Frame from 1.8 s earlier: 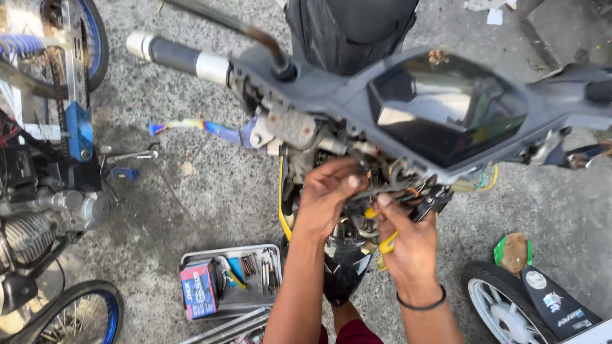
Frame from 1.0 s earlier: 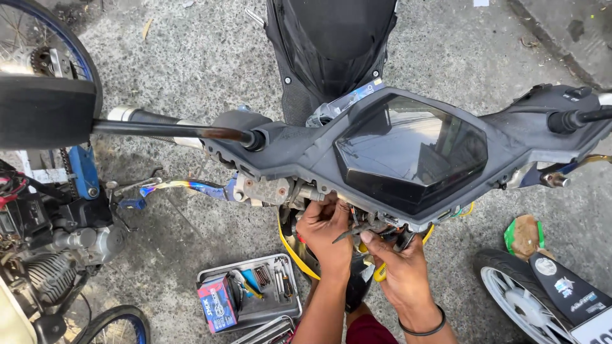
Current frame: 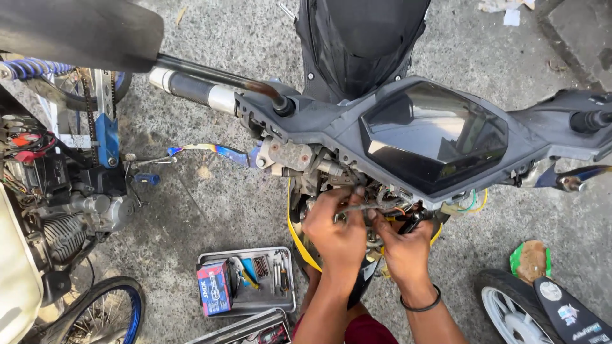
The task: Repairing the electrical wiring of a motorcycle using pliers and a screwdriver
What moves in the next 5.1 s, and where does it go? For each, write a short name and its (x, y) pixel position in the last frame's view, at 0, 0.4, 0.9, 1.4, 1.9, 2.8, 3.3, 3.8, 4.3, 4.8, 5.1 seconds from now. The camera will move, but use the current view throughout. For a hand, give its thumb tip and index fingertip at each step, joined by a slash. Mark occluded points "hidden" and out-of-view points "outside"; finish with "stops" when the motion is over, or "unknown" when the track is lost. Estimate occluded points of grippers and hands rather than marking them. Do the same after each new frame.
yellow-handled wire stripper pliers: (406, 226) (409, 232) (410, 244) (358, 236) (363, 236) (359, 240) (352, 234) (362, 236) (367, 232) (358, 232) (357, 234)
bundle of motorcycle wires: (369, 204) (373, 206) (377, 206) (357, 210) (357, 214) (354, 211) (355, 210) (353, 207) stops
left hand: (356, 192)/(355, 189) (341, 188)/(343, 191) (364, 191)/(355, 179) (347, 184)/(348, 185) (347, 187)/(344, 196) (349, 194)/(346, 183) (347, 197)/(352, 187) (320, 191)/(314, 185) (345, 180)/(345, 183) (344, 184)/(320, 194) (341, 189)/(341, 183)
right hand: (371, 212)/(375, 215) (380, 212)/(393, 216) (385, 218)/(399, 214) (367, 205)/(369, 195) (362, 206)/(367, 204) (357, 216)/(362, 219) (349, 218)/(350, 212) (358, 212)/(361, 211) (362, 200)/(372, 213) (353, 201)/(356, 197) (350, 205)/(353, 201)

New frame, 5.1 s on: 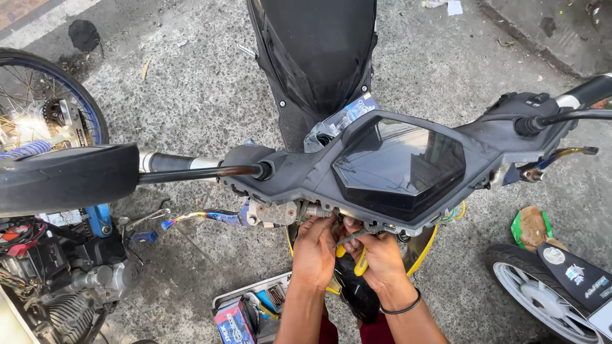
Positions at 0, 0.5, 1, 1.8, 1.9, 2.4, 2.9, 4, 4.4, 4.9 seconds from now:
yellow-handled wire stripper pliers: (361, 255) (364, 256) (364, 246) (366, 235) (366, 238) (361, 245) (364, 253) (364, 251) (370, 255) (364, 256)
bundle of motorcycle wires: (349, 231) (356, 228) (359, 217) (358, 214) (360, 220) (353, 221) (355, 220) (355, 219) (358, 223) (357, 217)
left hand: (335, 218)/(334, 213) (344, 210)/(346, 220) (350, 198)/(349, 209) (334, 223)/(333, 229) (321, 229)/(323, 239) (333, 212)/(327, 204) (329, 203)/(328, 203) (339, 210)/(339, 204) (337, 211)/(333, 207) (360, 203)/(358, 210)
right hand: (348, 229)/(349, 225) (350, 221)/(351, 228) (348, 216)/(353, 213) (356, 210)/(360, 208) (355, 209)/(358, 208) (353, 212)/(355, 219) (348, 209)/(350, 217) (347, 214)/(353, 222) (353, 217)/(358, 227) (343, 214)/(348, 219)

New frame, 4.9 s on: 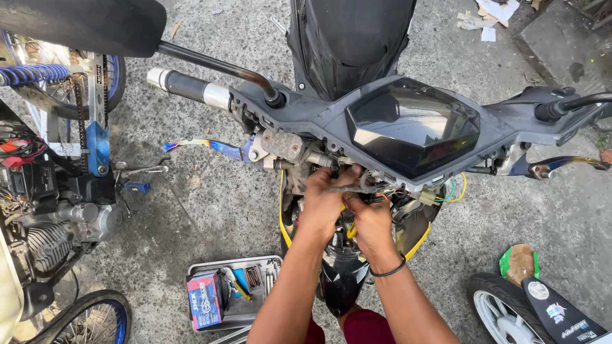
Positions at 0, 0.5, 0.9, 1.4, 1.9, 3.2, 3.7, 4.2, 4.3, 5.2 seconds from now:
yellow-handled wire stripper pliers: (352, 227) (353, 226) (354, 226) (356, 225) (354, 225) (359, 265) (373, 328) (347, 276) (329, 261) (363, 205)
bundle of motorcycle wires: (354, 187) (356, 183) (350, 181) (343, 185) (343, 186) (341, 189) (356, 182) (348, 186) (347, 188) (323, 183)
left hand: (360, 174)/(357, 182) (346, 175)/(337, 174) (323, 182)/(328, 176) (307, 185)/(305, 174) (321, 172)/(321, 180) (318, 173)/(316, 183) (333, 163)/(337, 153) (321, 173)/(327, 164) (321, 173)/(325, 163) (310, 178)/(317, 168)
right hand: (341, 182)/(344, 187) (343, 184)/(347, 191) (343, 189)/(354, 193) (352, 183)/(355, 202) (351, 181)/(350, 191) (364, 249)/(335, 243) (388, 320)/(368, 313) (354, 275)/(335, 276) (327, 250)/(320, 272) (342, 187)/(357, 203)

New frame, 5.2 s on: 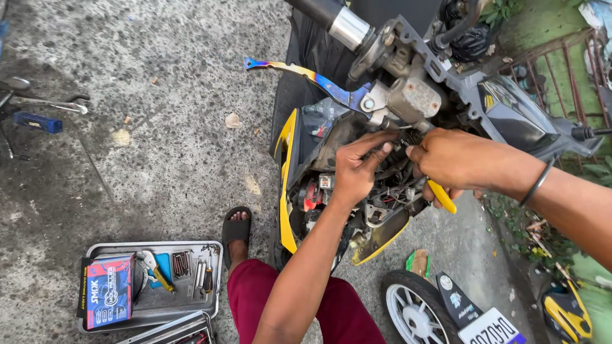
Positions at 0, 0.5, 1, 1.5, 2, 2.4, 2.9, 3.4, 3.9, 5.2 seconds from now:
yellow-handled wire stripper pliers: (432, 182) (416, 190) (413, 152) (414, 182) (404, 181) (395, 179) (384, 178) (384, 184) (387, 190) (412, 242)
bundle of motorcycle wires: (402, 153) (413, 161) (407, 151) (411, 152) (408, 155) (399, 161) (410, 160) (410, 167) (410, 171) (379, 180)
left hand: (389, 145)/(396, 137) (391, 144)/(395, 137) (393, 143)/(397, 136) (392, 140)/(393, 134) (401, 142)/(410, 138) (393, 134)/(395, 137) (336, 121)/(333, 136) (327, 138)/(331, 129) (388, 150)/(395, 144) (357, 155)/(358, 151)
right hand: (409, 162)/(425, 178) (412, 194)/(434, 223) (412, 156)/(428, 182) (392, 175)/(394, 168) (399, 152)/(387, 158) (398, 155)/(387, 169) (416, 150)/(399, 163) (410, 160)/(400, 171) (408, 155)/(401, 163) (423, 234)/(389, 224)

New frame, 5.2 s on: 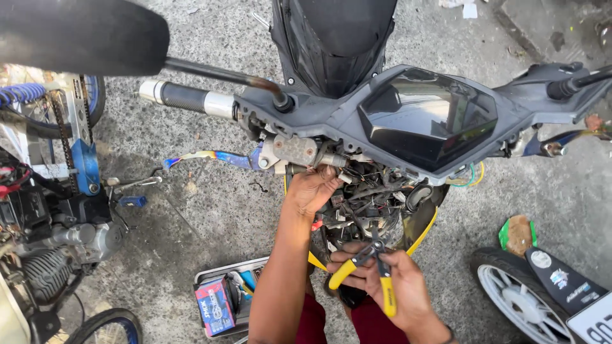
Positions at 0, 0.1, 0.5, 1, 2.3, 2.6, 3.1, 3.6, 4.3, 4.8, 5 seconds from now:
yellow-handled wire stripper pliers: (371, 262) (383, 261) (354, 221) (371, 195) (390, 202) (393, 225) (395, 214) (409, 209) (413, 215) (427, 237) (430, 233)
bundle of motorcycle wires: (361, 187) (363, 183) (358, 178) (357, 177) (357, 175) (360, 178) (370, 176) (369, 178) (376, 182) (386, 189) (386, 189)
left hand: (331, 169)/(331, 165) (333, 167)/(331, 161) (329, 157)/(332, 155) (324, 168)/(329, 167) (344, 172)/(339, 173) (350, 167)/(329, 181) (353, 168)/(339, 169) (342, 171)/(338, 159) (348, 168)/(339, 163) (360, 205)/(341, 189) (367, 196)/(345, 172)
right hand: (382, 251)/(345, 247) (380, 258)/(351, 243) (349, 192)/(347, 173) (360, 186)/(362, 178) (375, 190)/(372, 179) (369, 212)/(369, 204) (383, 194)/(378, 192) (399, 191)/(393, 183) (402, 198)/(397, 185) (403, 221)/(405, 202) (405, 218)/(414, 191)

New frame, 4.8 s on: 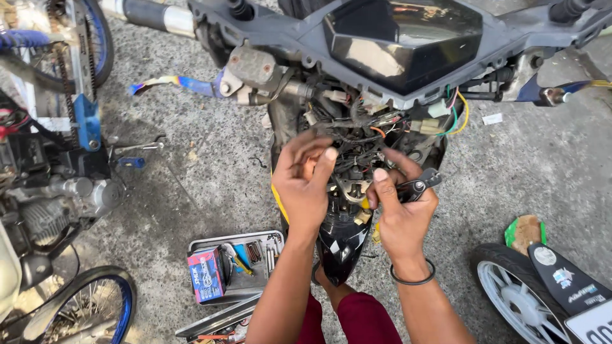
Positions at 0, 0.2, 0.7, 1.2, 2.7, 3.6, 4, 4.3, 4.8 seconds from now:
yellow-handled wire stripper pliers: (402, 193) (405, 187) (396, 180) (393, 182) (374, 187) (386, 233) (399, 162) (393, 161) (397, 177)
left hand: (332, 152)/(314, 134) (336, 137)/(315, 111) (318, 142)/(317, 132) (314, 142)/(322, 129) (319, 125)/(321, 126) (383, 145)/(371, 141) (378, 145)/(372, 141) (375, 149)/(376, 140) (329, 157)/(331, 156)
right hand: (378, 174)/(382, 153) (380, 169)/(391, 140) (361, 170)/(379, 135) (361, 175)/(382, 139) (347, 188)/(377, 141) (392, 221)/(377, 206) (380, 142)/(385, 133) (398, 129)/(389, 137) (391, 159)/(384, 161)

